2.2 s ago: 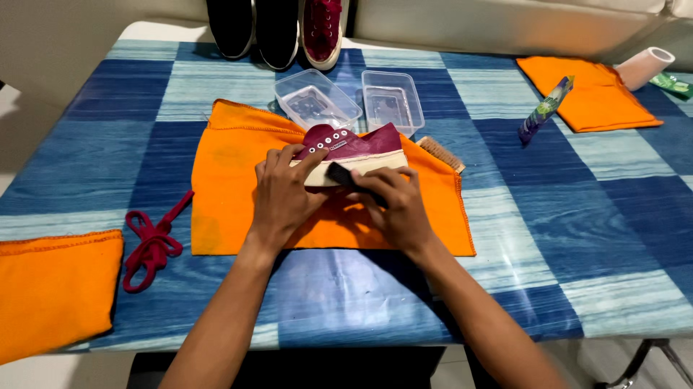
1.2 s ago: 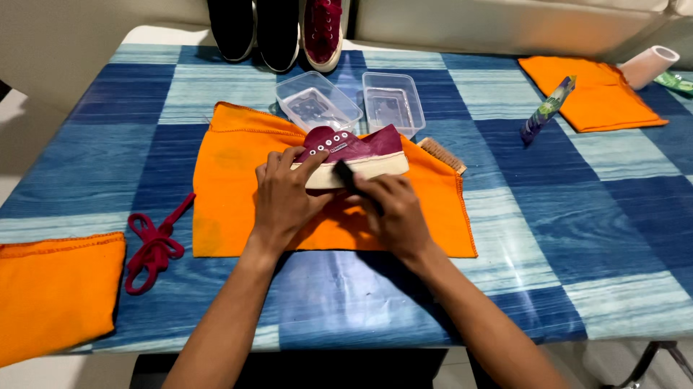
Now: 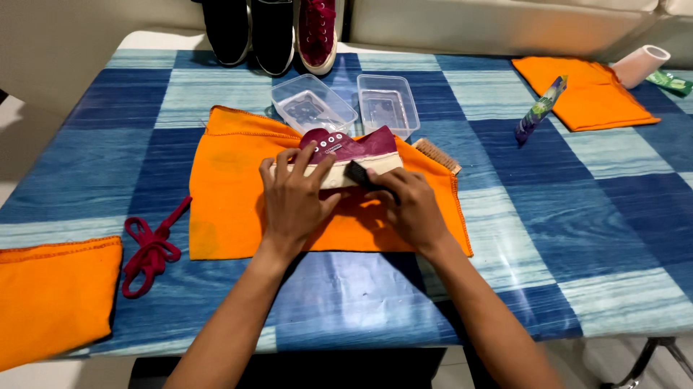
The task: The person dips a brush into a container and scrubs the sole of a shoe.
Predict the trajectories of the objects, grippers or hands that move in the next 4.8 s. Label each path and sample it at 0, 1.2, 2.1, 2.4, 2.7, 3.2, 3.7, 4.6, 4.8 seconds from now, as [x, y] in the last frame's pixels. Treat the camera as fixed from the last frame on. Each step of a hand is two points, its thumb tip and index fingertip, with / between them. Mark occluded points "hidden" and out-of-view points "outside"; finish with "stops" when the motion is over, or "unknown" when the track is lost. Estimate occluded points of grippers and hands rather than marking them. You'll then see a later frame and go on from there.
unlaced maroon sneaker with cream sole: [334, 162] [317, 163] stops
black scrubbing brush: [366, 179] [395, 169] [393, 169] [368, 176] [398, 168] [381, 170] [368, 177] [368, 182] [391, 168]
left hand: [337, 194]/[333, 157] [303, 187]/[316, 163] [302, 195]/[316, 173] [304, 196]/[316, 174] [306, 196]/[317, 174] [309, 189]/[317, 170] stops
right hand: [371, 192]/[369, 181] [396, 179]/[394, 169] [399, 176]/[397, 170] [376, 184]/[373, 178] [402, 176]/[401, 171] [389, 175]/[386, 173] [378, 180]/[375, 185] [384, 178]/[374, 185] [404, 173]/[399, 174]

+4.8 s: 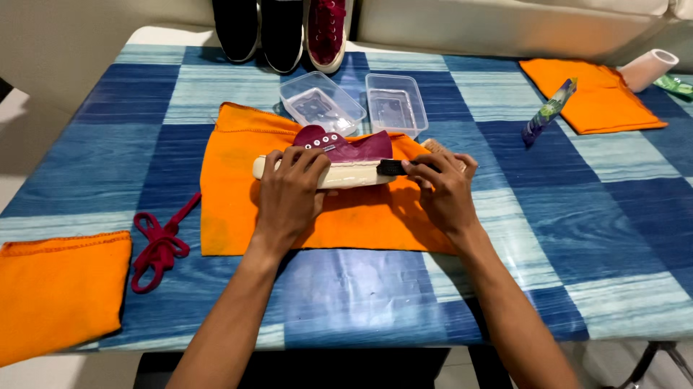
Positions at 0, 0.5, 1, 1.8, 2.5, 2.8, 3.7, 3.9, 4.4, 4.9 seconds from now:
black scrubbing brush: [400, 168] [398, 169] [390, 178] [405, 178] [396, 176] [388, 177] [406, 172] [382, 180] [382, 176] [393, 172]
left hand: [322, 186]/[329, 166] [322, 188]/[329, 166] [322, 186]/[329, 166] [326, 186]/[328, 166] [320, 191]/[322, 158] [308, 185]/[313, 159] [329, 183]/[326, 164] [330, 186]/[325, 165] stops
right hand: [413, 173]/[408, 174] [411, 173]/[404, 177] [404, 179]/[398, 184] [417, 187]/[413, 181] [394, 189]/[397, 180] [383, 194]/[391, 181] [404, 184]/[409, 176] [379, 196]/[383, 189] [383, 192]/[383, 185] [391, 188]/[392, 179]

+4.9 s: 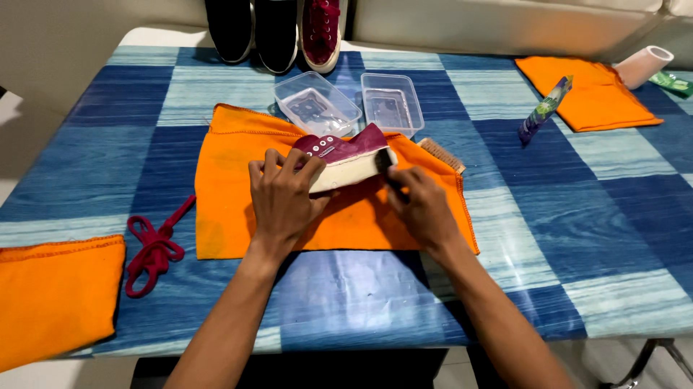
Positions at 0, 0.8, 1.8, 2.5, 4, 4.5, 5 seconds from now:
black scrubbing brush: [389, 172] [351, 187] [363, 181] [404, 167] [340, 190] [346, 188] [334, 196]
right hand: [387, 188]/[388, 178] [351, 205]/[352, 198] [367, 199]/[364, 190] [401, 177]/[405, 170] [340, 207]/[341, 195] [342, 205]/[344, 192] [334, 212]/[331, 198]

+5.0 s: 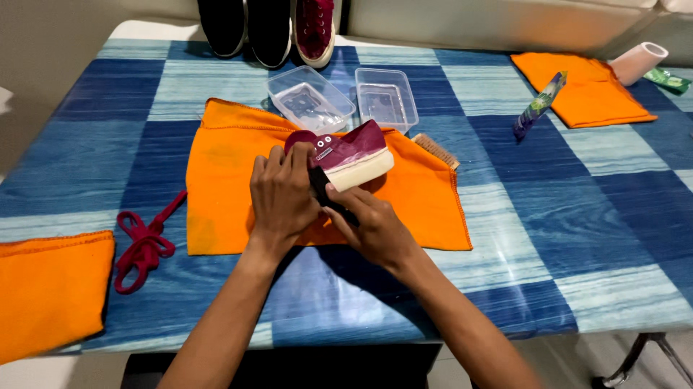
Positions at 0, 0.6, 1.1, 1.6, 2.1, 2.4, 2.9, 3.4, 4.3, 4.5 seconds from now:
unlaced maroon sneaker with cream sole: [327, 163] [325, 163] [321, 156] [320, 156] [317, 155] [314, 154] [316, 159] [320, 155] [317, 156] [314, 151]
black scrubbing brush: [326, 191] [362, 174] [353, 173] [360, 170] [389, 161] [380, 158] [386, 156] [385, 167] [394, 165] [398, 160]
left hand: [321, 182]/[313, 156] [331, 186]/[310, 157] [325, 184]/[311, 158] [320, 182]/[309, 156] [323, 186]/[310, 155] [323, 187]/[309, 156] [325, 186]/[312, 163] [325, 188]/[322, 154] [339, 168]/[348, 146] [328, 168]/[342, 143]
right hand: [326, 208]/[323, 193] [360, 187]/[364, 174] [356, 192]/[354, 180] [361, 189]/[361, 178] [378, 176]/[384, 167] [377, 175]/[382, 164] [387, 165]/[387, 154] [383, 177]/[386, 164] [392, 172]/[394, 164] [397, 165]/[397, 155]

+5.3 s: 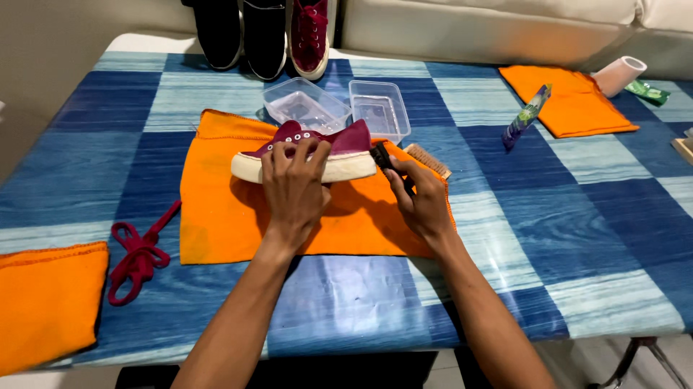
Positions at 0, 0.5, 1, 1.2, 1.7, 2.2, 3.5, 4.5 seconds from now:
black scrubbing brush: [389, 165] [381, 175] [385, 174] [388, 167] [376, 180] [376, 176] [364, 179] [386, 167]
left hand: [308, 185]/[324, 154] [309, 190]/[320, 157] [309, 189]/[324, 139] [310, 190]/[324, 146] [308, 187]/[322, 148] [308, 188]/[316, 138] [318, 182]/[319, 127] [321, 174]/[324, 147]
right hand: [389, 169]/[387, 165] [377, 183]/[378, 174] [377, 180]/[379, 171] [384, 175]/[386, 167] [373, 187]/[374, 183] [373, 186]/[375, 178] [369, 185]/[365, 181] [385, 176]/[389, 165]

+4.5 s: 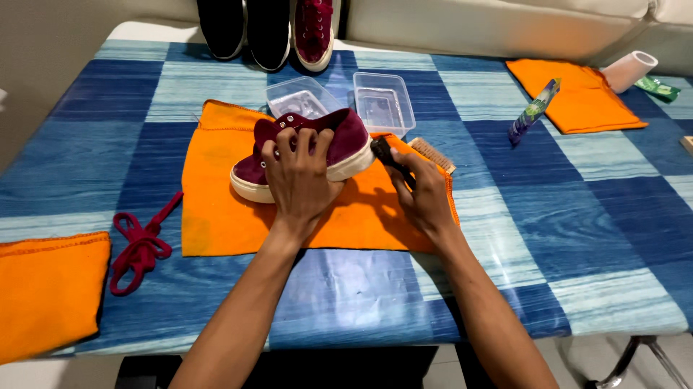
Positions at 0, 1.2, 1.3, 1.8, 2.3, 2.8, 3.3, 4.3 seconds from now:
unlaced maroon sneaker with cream sole: [304, 156] [309, 168] [308, 170] [307, 173] [312, 193] [316, 194] [317, 186] [309, 178]
black scrubbing brush: [391, 160] [395, 175] [394, 174] [395, 169] [390, 169] [391, 166] [402, 157] [385, 160]
left hand: [325, 166]/[328, 139] [356, 200]/[345, 161] [364, 196]/[353, 150] [355, 190]/[368, 148] [380, 186]/[377, 182] [366, 207]/[319, 175] [356, 196]/[329, 161] [337, 171]/[315, 161]
right hand: [390, 169]/[394, 157] [390, 183]/[390, 173] [390, 183]/[390, 173] [397, 174]/[396, 165] [377, 175]/[380, 186] [373, 179]/[377, 173] [372, 173]/[382, 152] [392, 170]/[385, 150]

